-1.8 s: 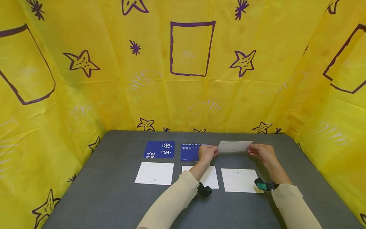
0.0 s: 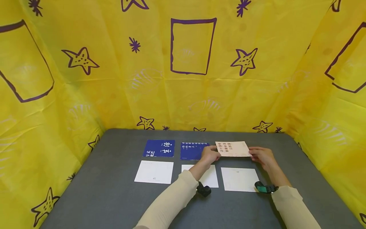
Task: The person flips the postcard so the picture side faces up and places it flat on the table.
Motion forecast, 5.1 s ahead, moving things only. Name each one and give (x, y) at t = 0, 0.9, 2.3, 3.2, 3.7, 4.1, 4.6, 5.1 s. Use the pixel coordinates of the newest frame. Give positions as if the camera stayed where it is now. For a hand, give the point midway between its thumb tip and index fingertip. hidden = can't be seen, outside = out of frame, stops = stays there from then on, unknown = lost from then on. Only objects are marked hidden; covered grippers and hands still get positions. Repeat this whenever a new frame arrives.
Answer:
left hand: (218, 153) (216, 154) (177, 149) (152, 153) (138, 156) (134, 160) (137, 166) (138, 167)
right hand: (248, 151) (248, 154) (226, 145) (199, 150) (184, 157) (175, 163) (168, 169) (166, 170)

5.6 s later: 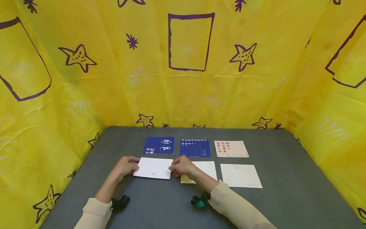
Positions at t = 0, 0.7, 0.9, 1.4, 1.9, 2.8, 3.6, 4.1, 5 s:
pink postcard with red and gray characters and white back: (153, 168) (153, 167) (153, 167) (154, 167) (154, 164) (155, 159) (156, 159) (155, 161) (154, 165)
right hand: (166, 171) (167, 169) (167, 169) (168, 167) (168, 165) (170, 161) (171, 159) (171, 161) (170, 164)

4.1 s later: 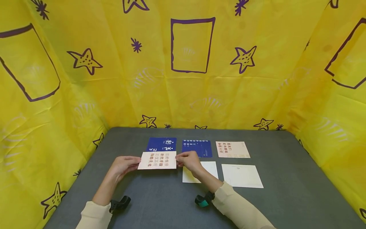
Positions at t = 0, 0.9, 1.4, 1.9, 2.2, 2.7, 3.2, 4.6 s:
pink postcard with red and gray characters and white back: (158, 160) (157, 164) (156, 166) (154, 168) stops
left hand: (138, 162) (138, 166) (137, 167) (136, 169) (135, 168) (143, 160) (165, 163) (181, 170)
right hand: (173, 160) (172, 164) (170, 166) (169, 169) (170, 169) (175, 169) (189, 165) (212, 165)

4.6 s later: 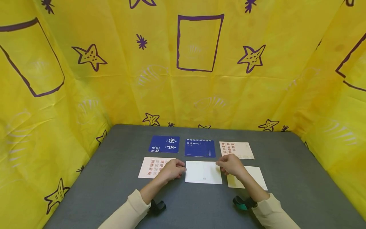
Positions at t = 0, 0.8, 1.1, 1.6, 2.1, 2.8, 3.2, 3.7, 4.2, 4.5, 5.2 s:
white postcard with black characters: (204, 172) (204, 172) (203, 172) (203, 172) (204, 172) (203, 171) (203, 171) (202, 169) (203, 167) (203, 165) (203, 162)

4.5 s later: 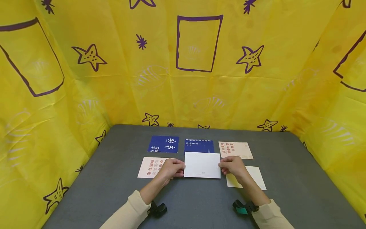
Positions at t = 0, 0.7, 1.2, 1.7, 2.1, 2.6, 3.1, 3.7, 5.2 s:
white postcard with black characters: (202, 165) (203, 162) (203, 161) (202, 160) (202, 161) (200, 163) (200, 166) (200, 170) (199, 172)
left hand: (183, 168) (183, 165) (183, 164) (181, 160) (182, 161) (180, 161) (181, 165) (181, 169) (186, 166)

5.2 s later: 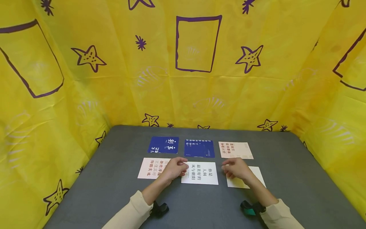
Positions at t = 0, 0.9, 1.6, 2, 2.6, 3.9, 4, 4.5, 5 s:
white postcard with small printed mark: (246, 177) (246, 177) (246, 177) (247, 176) (247, 174) (248, 171) (248, 170) (247, 166) (247, 162)
left hand: (186, 166) (222, 172) (231, 181) (230, 178) (231, 176) (230, 174) (230, 174) (229, 171) (227, 166)
right hand: (221, 169) (247, 167) (262, 176) (263, 175) (262, 177) (265, 174) (265, 173) (263, 168) (265, 162)

